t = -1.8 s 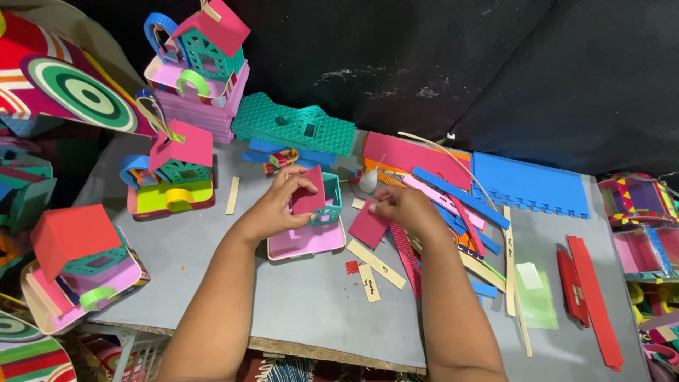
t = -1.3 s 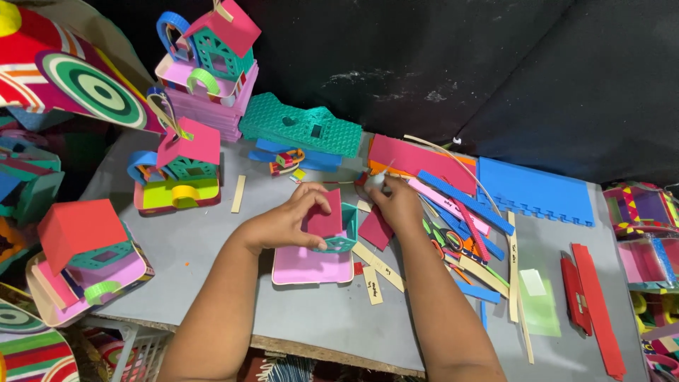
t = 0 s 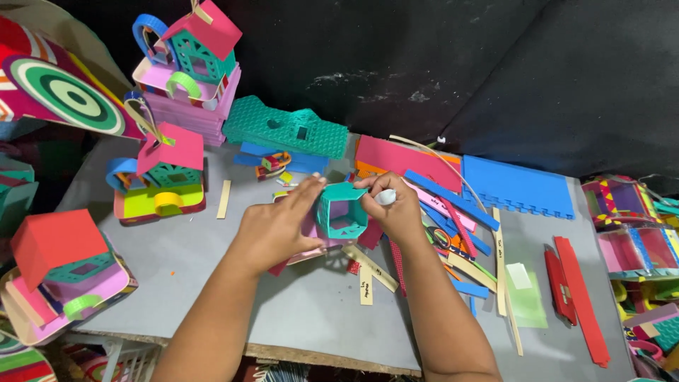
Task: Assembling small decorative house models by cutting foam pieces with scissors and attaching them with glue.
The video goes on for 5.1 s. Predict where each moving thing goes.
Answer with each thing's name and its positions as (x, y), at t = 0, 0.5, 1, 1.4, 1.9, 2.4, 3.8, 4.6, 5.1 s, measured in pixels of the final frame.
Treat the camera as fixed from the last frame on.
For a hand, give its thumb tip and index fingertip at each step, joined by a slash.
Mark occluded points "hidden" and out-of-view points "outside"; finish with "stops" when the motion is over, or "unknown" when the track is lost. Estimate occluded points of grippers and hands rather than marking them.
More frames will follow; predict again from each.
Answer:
teal foam house on pink base: (331, 221) (322, 206) (323, 196) (331, 203) (335, 206) (336, 235) (339, 267) stops
crimson foam roof panel: (279, 265) hidden hidden hidden hidden hidden (298, 298) stops
white glue bottle: (385, 196) (408, 191) (427, 216) (414, 225) (390, 223) (417, 210) (387, 190) stops
left hand: (321, 247)/(323, 182) (310, 221)/(302, 175) (320, 213)/(303, 174) (324, 222)/(315, 180) (325, 224)/(320, 179) (328, 248)/(318, 200) (340, 273)/(328, 229) stops
right hand: (360, 197)/(370, 198) (392, 205)/(410, 186) (405, 222)/(430, 195) (393, 228)/(414, 205) (373, 224)/(389, 207) (395, 214)/(409, 192) (377, 188)/(374, 184) (371, 188)/(370, 185) (377, 188)/(375, 184)

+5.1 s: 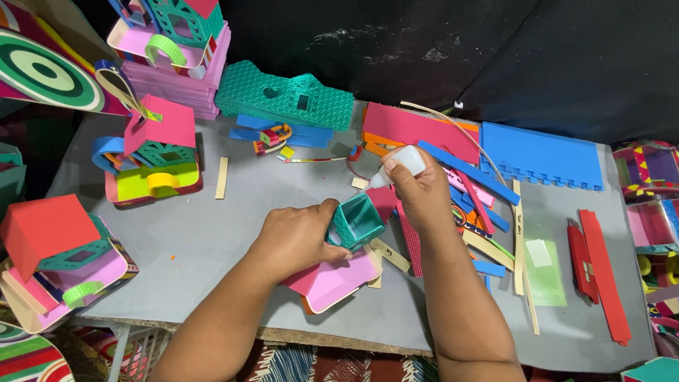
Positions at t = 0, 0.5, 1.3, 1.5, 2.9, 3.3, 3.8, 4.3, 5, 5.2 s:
teal foam house on pink base: (346, 248) (346, 249) (346, 248) (346, 249) (341, 233) stops
white glue bottle: (400, 166) (393, 167) (412, 160) (420, 158) (393, 167) (392, 168) (394, 168) (396, 168) (393, 173) (394, 175)
left hand: (346, 255)/(332, 208) (346, 254)/(332, 208) (347, 254)/(332, 208) (346, 256)/(332, 209) (335, 243)/(322, 197) (338, 243)/(324, 198) (338, 243)/(323, 198) (339, 242)/(323, 196) (334, 241)/(318, 195) (332, 239)/(316, 193)
right hand: (389, 163)/(386, 158) (379, 165)/(377, 159) (395, 161)/(394, 154) (402, 157)/(400, 151) (378, 167)/(375, 159) (377, 168)/(374, 160) (380, 169)/(376, 161) (380, 168)/(376, 159) (377, 177)/(371, 167) (378, 180)/(375, 169)

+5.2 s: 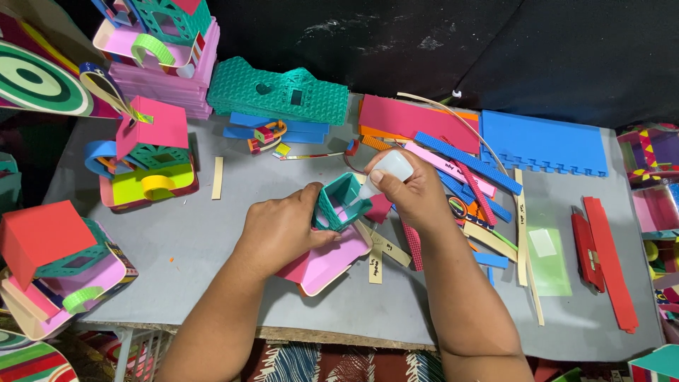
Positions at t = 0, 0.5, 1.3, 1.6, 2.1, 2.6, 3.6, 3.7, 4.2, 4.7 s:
teal foam house on pink base: (335, 227) (332, 224) (333, 223) (332, 223) (333, 223) (324, 217) (318, 232) stops
crimson foam roof panel: (293, 270) (291, 268) (290, 267) (289, 267) (289, 266) (275, 256) (280, 203) (280, 205) (300, 199) (305, 202)
white glue bottle: (389, 170) (390, 172) (398, 170) (406, 168) (412, 164) (439, 141) (386, 156) stops
left hand: (330, 236)/(312, 190) (327, 233)/(311, 189) (326, 233)/(309, 188) (325, 234)/(310, 188) (325, 233)/(309, 188) (312, 228)/(299, 181) (285, 180)/(283, 152) (289, 184)/(286, 153) (300, 170)/(313, 170) (297, 168)/(312, 172)
right hand: (374, 175)/(371, 164) (374, 178)/(370, 167) (381, 179)/(377, 168) (390, 174)/(386, 161) (395, 172)/(391, 159) (432, 138)/(421, 129) (393, 146)/(394, 135) (359, 172)/(358, 167) (349, 179)/(344, 172) (325, 199)/(329, 190)

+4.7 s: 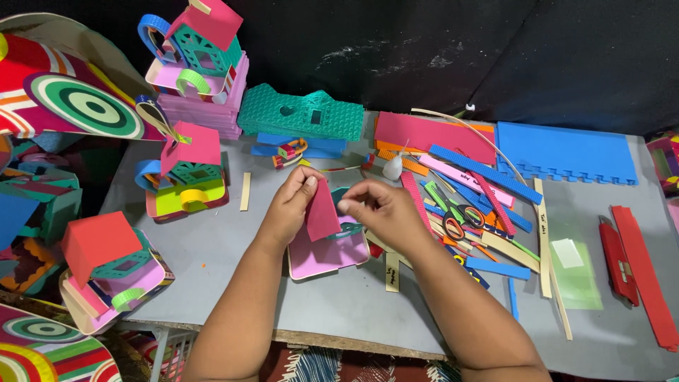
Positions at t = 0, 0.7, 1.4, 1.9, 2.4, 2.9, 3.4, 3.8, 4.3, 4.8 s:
crimson foam roof panel: (321, 210) (319, 203) (326, 207) (327, 207) stops
left hand: (314, 179)/(328, 183) (327, 235)/(320, 195) (330, 238)/(326, 200) (331, 236)/(328, 195) (331, 236)/(330, 193) (334, 236)/(333, 191) (334, 205)/(338, 187) (332, 208)/(336, 190) stops
right hand: (339, 207)/(343, 198) (346, 186)/(347, 186) (358, 224)/(353, 200) (357, 230)/(351, 197) (354, 227)/(349, 200) (354, 202)/(349, 191) (349, 188)/(349, 179) (349, 187)/(348, 182) (348, 190)/(347, 183) (365, 198)/(362, 188)

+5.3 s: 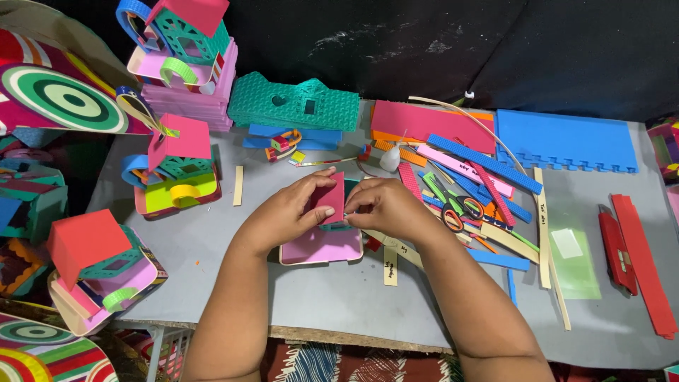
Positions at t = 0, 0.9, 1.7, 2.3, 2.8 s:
left hand: (333, 209)/(335, 183) (326, 214)/(331, 189) (323, 197)/(332, 180) (323, 184)/(336, 179) (321, 178)/(334, 172)
right hand: (346, 218)/(342, 214) (347, 224)/(348, 220) (347, 225)/(348, 222) (362, 193)/(359, 188) (364, 178)/(355, 169)

